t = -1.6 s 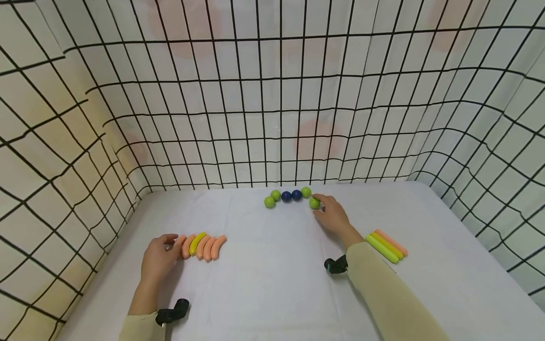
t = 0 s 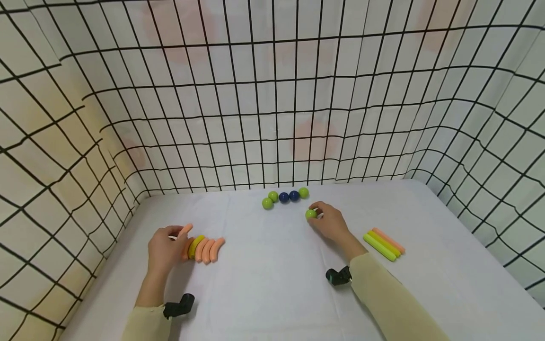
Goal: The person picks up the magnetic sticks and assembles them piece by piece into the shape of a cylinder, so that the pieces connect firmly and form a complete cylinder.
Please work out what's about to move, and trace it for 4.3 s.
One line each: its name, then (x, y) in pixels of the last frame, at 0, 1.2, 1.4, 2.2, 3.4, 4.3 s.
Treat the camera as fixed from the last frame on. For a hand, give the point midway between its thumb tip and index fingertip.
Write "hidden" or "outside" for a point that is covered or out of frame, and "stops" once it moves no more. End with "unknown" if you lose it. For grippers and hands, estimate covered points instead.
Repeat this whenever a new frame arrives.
green magnetic ball: (311, 215) (302, 224) (300, 225) (294, 231) stops
pink curved magnetic stick: (183, 232) (258, 224) (264, 227) (273, 232) (277, 236) (279, 249)
left hand: (191, 230) (264, 224) (270, 226) (280, 231) (280, 234) (287, 230)
right hand: (313, 213) (304, 222) (303, 223) (296, 229) stops

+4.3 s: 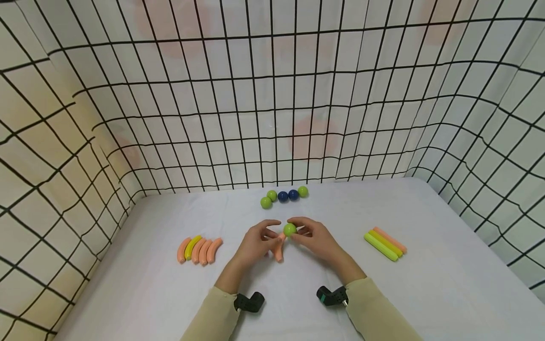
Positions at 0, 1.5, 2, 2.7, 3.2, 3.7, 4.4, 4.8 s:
green magnetic ball: (290, 229) (273, 226) (276, 232) (282, 236) (287, 235) stops
pink curved magnetic stick: (278, 249) (289, 233) (293, 233) (298, 232) (303, 230) stops
left hand: (286, 230) (277, 227) (280, 233) (281, 236) (276, 227) (249, 228) (201, 228) (190, 235)
right hand: (293, 228) (299, 230) (302, 224) (305, 221) (309, 218) stops

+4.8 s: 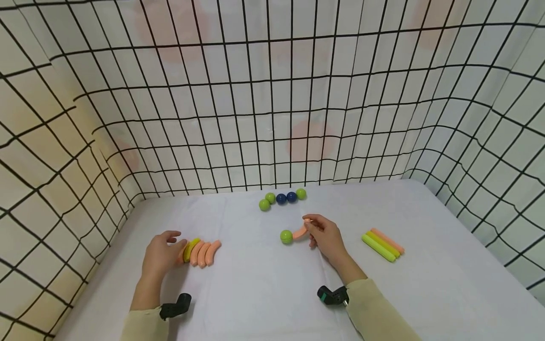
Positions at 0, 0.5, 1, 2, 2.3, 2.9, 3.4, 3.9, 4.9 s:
pink curved magnetic stick: (181, 255) (181, 253) (180, 252) (180, 234) (193, 224) (236, 225) (261, 231) (269, 236) (271, 239)
left hand: (188, 237) (188, 243) (187, 243) (183, 222) (195, 213) (238, 213) (262, 221) (269, 228) (270, 229)

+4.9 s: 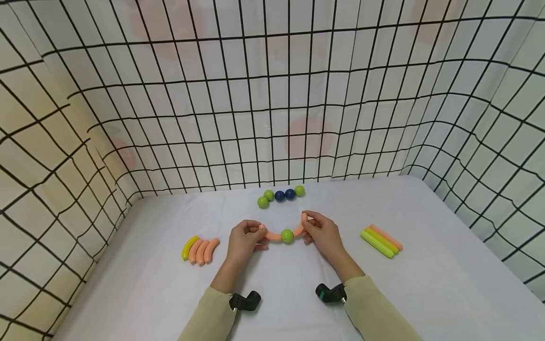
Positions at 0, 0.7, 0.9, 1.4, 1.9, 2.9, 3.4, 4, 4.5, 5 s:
green magnetic ball: (288, 236) (292, 237) (294, 238) (299, 240) (302, 241) (302, 241) (302, 240) (302, 240) (307, 234) (307, 233)
pink curved magnetic stick: (270, 236) (274, 238) (277, 240) (282, 243) (285, 246) (290, 252) (292, 253) stops
left hand: (269, 226) (273, 230) (275, 231) (280, 235) (282, 241) (288, 252) (290, 253) (290, 252) (283, 237) (268, 214)
right hand: (306, 216) (306, 214) (306, 213) (305, 214) (302, 217) (298, 222) (299, 223) (298, 224) (301, 228) (302, 228)

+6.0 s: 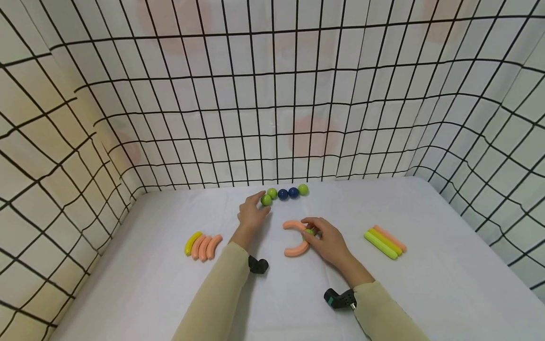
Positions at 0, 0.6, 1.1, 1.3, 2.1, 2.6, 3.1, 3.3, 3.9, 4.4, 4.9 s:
green magnetic ball: (267, 200) (266, 202) (267, 206) (269, 209) (272, 223) (275, 229) stops
left hand: (272, 198) (271, 201) (273, 205) (275, 207) (278, 220) (280, 227) stops

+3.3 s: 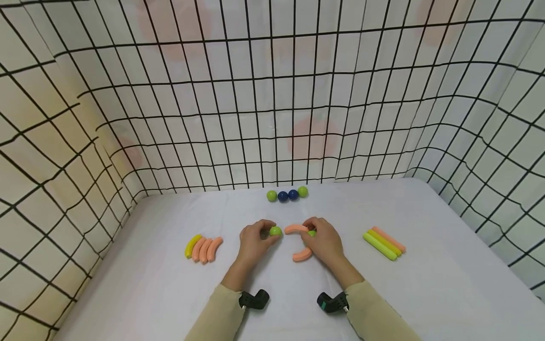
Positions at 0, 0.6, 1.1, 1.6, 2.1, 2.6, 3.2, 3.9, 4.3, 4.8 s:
left hand: (281, 230) (282, 231) (284, 231) (283, 231) (282, 229) (278, 225) (266, 218) (255, 212) (265, 202) (272, 194)

